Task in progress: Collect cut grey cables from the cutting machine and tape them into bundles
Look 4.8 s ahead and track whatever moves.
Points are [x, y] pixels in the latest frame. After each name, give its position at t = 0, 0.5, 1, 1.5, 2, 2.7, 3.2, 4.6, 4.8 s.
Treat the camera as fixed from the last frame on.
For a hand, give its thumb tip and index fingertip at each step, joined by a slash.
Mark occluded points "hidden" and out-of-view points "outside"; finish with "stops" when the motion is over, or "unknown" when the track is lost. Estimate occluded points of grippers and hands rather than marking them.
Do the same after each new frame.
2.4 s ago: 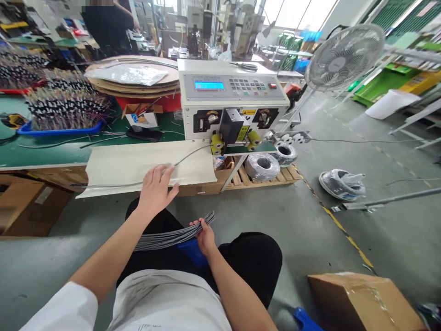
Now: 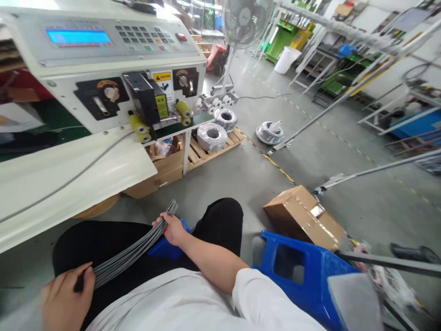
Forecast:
single grey cable: [72, 179] [72, 179] outside [67, 273] [35, 300] hidden hidden hidden hidden
single grey cable: hidden hidden hidden hidden [44, 181] [44, 181] [44, 181] [60, 288] [43, 295]
left hand: [91, 274]/[95, 254] [94, 204]/[86, 186] [90, 198]/[76, 179] [108, 251]/[113, 241] [126, 258]/[131, 251] [83, 283]/[86, 262] [87, 274]/[89, 273] [122, 256]/[125, 252] [125, 257]/[127, 253]

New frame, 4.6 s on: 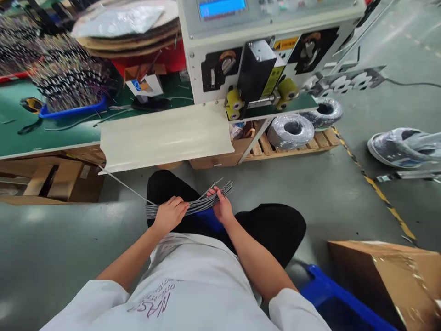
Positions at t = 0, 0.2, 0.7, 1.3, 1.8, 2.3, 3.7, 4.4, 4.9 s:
single grey cable: [162, 206] [154, 204] [150, 203] hidden hidden hidden hidden hidden hidden
single grey cable: hidden [162, 139] [162, 139] [162, 139] [162, 139] [161, 148] hidden hidden hidden
left hand: [186, 207]/[188, 205] [188, 209]/[189, 207] [189, 208]/[190, 207] [182, 206]/[185, 199] [182, 175]/[187, 165] [184, 156]/[176, 137] unknown

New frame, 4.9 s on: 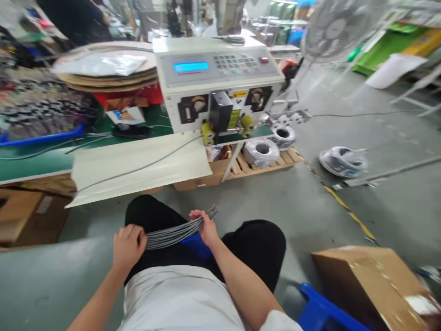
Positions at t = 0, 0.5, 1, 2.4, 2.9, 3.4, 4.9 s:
bundle of grey cables: [174, 234] [175, 234] [173, 234] [167, 239] [187, 235] [167, 239] [177, 232]
single grey cable: [138, 169] [148, 174] [148, 218] hidden hidden hidden hidden
single grey cable: hidden hidden hidden [171, 151] [171, 151] [148, 165] [141, 226]
left hand: [142, 234]/[143, 233] [168, 175]/[161, 159] [170, 214]/[169, 214] unknown

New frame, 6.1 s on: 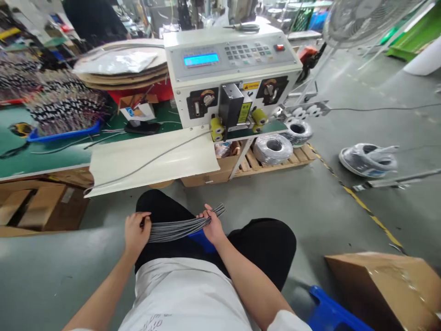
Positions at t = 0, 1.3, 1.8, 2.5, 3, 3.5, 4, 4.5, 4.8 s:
single grey cable: [148, 163] [172, 191] [143, 225] hidden hidden hidden hidden hidden hidden
single grey cable: hidden [148, 160] [148, 160] [148, 160] [148, 160] [152, 172] [157, 220] [142, 226] [133, 220]
left hand: [149, 218]/[151, 214] [170, 198]/[172, 191] [186, 226]/[184, 225] [186, 222]/[188, 223] [186, 209]/[191, 202] [176, 175]/[170, 165] [180, 218]/[179, 219] [183, 224]/[179, 228] [168, 216]/[165, 218]

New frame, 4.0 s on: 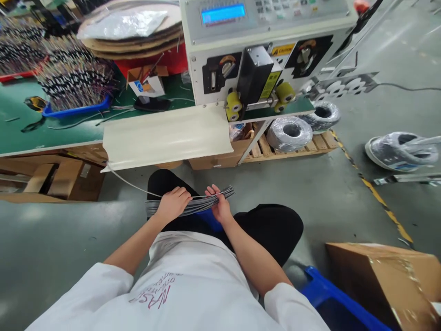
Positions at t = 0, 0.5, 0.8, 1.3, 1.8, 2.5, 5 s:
single grey cable: [169, 198] [154, 202] [146, 196] [134, 202] hidden hidden hidden
single grey cable: hidden [170, 132] [170, 132] [170, 132] [170, 132] [163, 143] hidden
left hand: [190, 198]/[189, 199] [193, 204]/[189, 207] [178, 196]/[175, 197] [158, 197]/[163, 193] [168, 195]/[175, 189] [182, 151]/[178, 136] unknown

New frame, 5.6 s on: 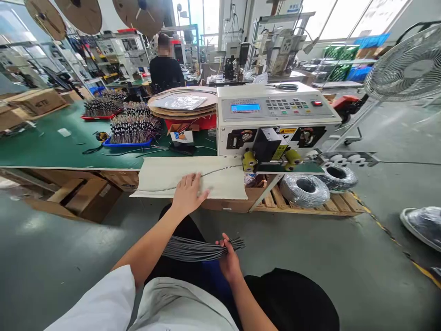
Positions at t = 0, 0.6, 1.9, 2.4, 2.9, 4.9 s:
bundle of grey cables: [196, 250] [195, 248] [188, 250] [201, 250] [203, 251] [187, 252]
single grey cable: [189, 182] [182, 212] hidden hidden hidden hidden
left hand: [208, 191]/[203, 174] [195, 215]/[196, 212] unknown
right hand: [227, 240]/[225, 236] [225, 238]/[223, 232] [228, 241]/[226, 236] [233, 238]/[230, 234] [243, 240]/[242, 239] [235, 236]/[233, 233]

